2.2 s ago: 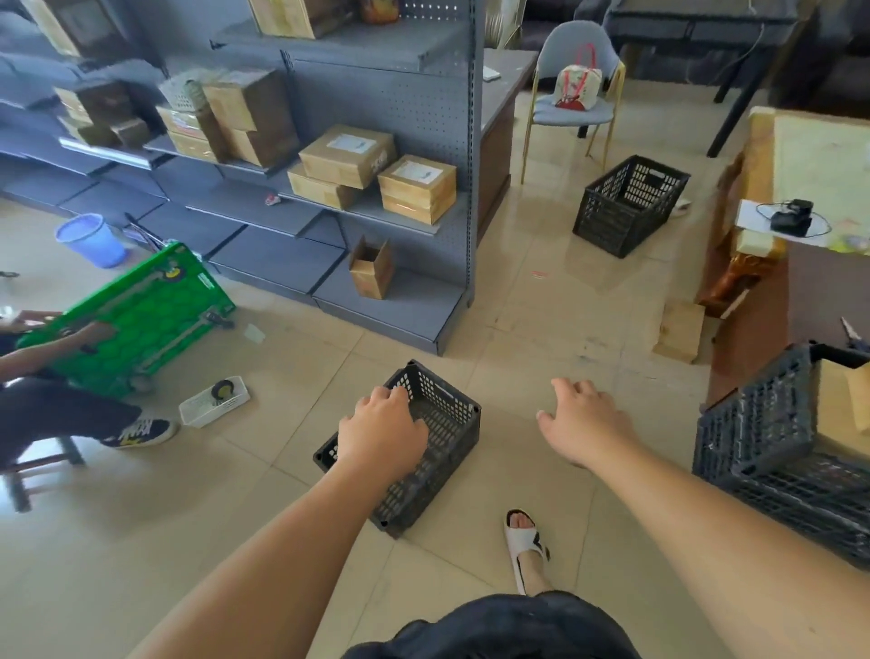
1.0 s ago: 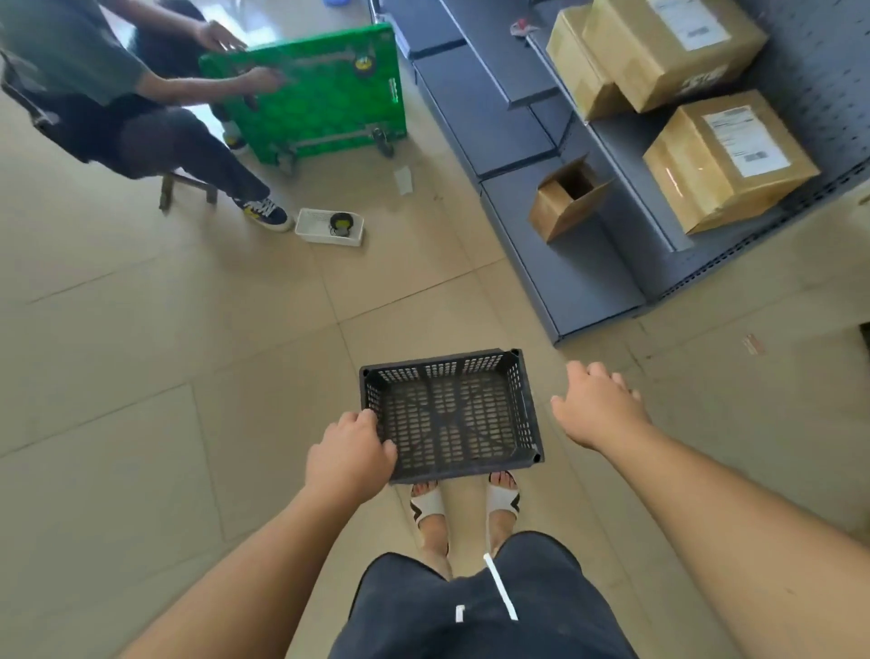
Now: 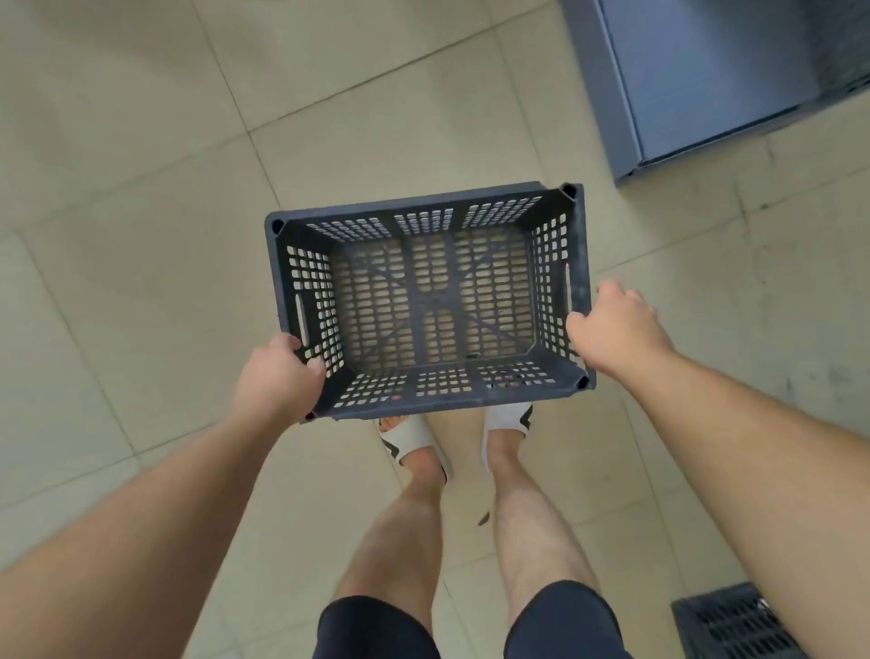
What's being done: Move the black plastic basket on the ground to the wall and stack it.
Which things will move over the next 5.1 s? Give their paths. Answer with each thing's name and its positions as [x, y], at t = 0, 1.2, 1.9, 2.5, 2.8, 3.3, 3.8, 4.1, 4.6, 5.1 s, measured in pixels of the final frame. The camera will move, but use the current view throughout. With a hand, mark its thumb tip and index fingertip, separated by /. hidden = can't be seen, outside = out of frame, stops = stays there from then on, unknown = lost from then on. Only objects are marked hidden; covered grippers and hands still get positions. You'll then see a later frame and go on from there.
left hand: [310, 358]/[295, 344] [301, 320]/[305, 327] [40, 344]/[63, 343] unknown
right hand: [581, 311]/[602, 296] [592, 281]/[601, 280] outside unknown

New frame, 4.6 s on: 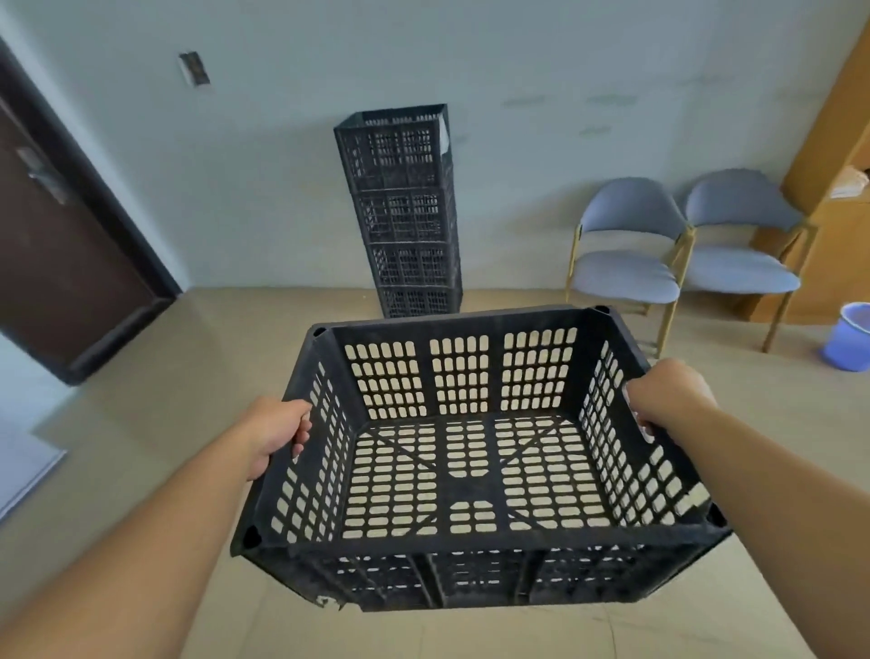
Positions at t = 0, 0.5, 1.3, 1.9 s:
black plastic basket: [470, 462] [365, 340] [361, 201] [354, 146]
left hand: [304, 415]/[307, 426] [224, 316]/[233, 327] [271, 170]/[279, 172] [284, 123]/[292, 124]
right hand: [645, 399]/[642, 411] [489, 274]/[482, 289] [450, 164]/[446, 166] [428, 107]/[418, 110]

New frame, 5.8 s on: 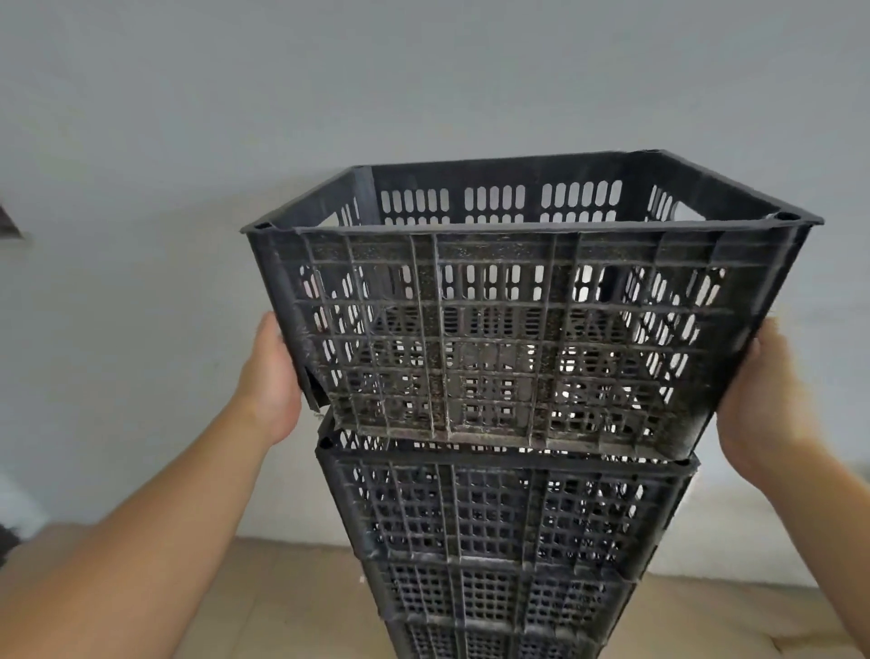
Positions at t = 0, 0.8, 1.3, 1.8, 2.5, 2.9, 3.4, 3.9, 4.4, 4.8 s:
black plastic basket: [510, 310] [500, 315] [495, 317] [493, 320] [497, 318] [500, 317] [497, 322] [494, 327] [497, 327] [501, 331]
left hand: [274, 300]/[327, 310] [271, 319]/[300, 337] [261, 311]/[291, 330] [270, 323]/[296, 340] [272, 324]/[291, 344] [272, 324]/[289, 340] [276, 331]/[286, 335] [197, 257]/[219, 234] [441, 156]/[429, 169] [429, 230]/[440, 236]

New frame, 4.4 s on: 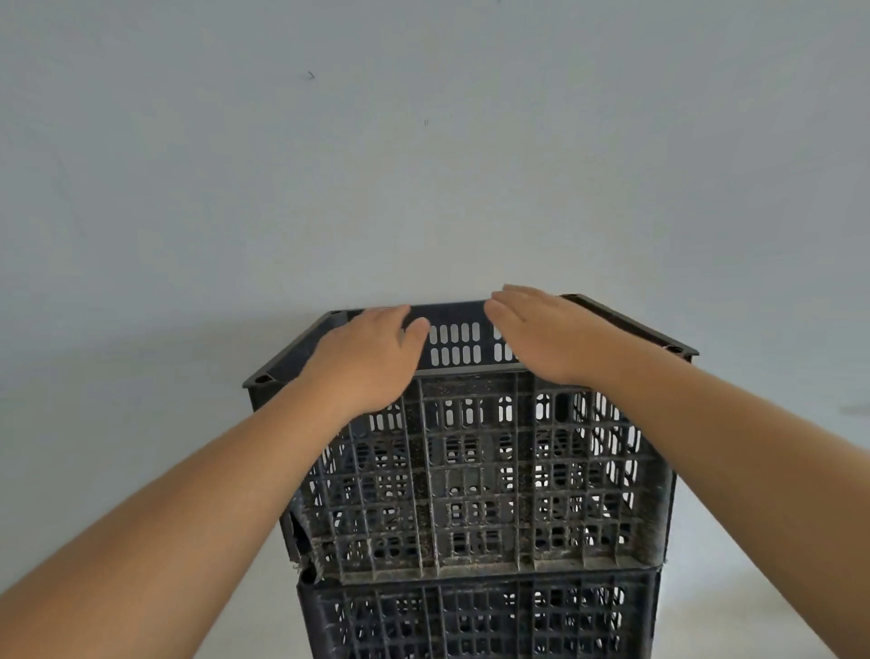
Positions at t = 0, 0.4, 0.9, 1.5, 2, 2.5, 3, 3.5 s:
black plastic basket: [473, 442] [475, 444] [476, 443] [476, 417] [465, 416] [463, 422] [461, 417] [466, 424]
left hand: [425, 317]/[412, 320] [413, 364]/[420, 367] [433, 362]/[436, 365] [384, 309]/[371, 305] [361, 339]/[355, 320] [362, 344]/[356, 326] [413, 301]/[408, 268] [437, 329]/[432, 293]
right hand: [490, 305]/[492, 295] [492, 361]/[497, 379] [484, 358]/[493, 377] [542, 292]/[550, 301] [546, 309]/[566, 307] [546, 311]/[569, 303] [472, 306]/[474, 285] [466, 311]/[469, 297]

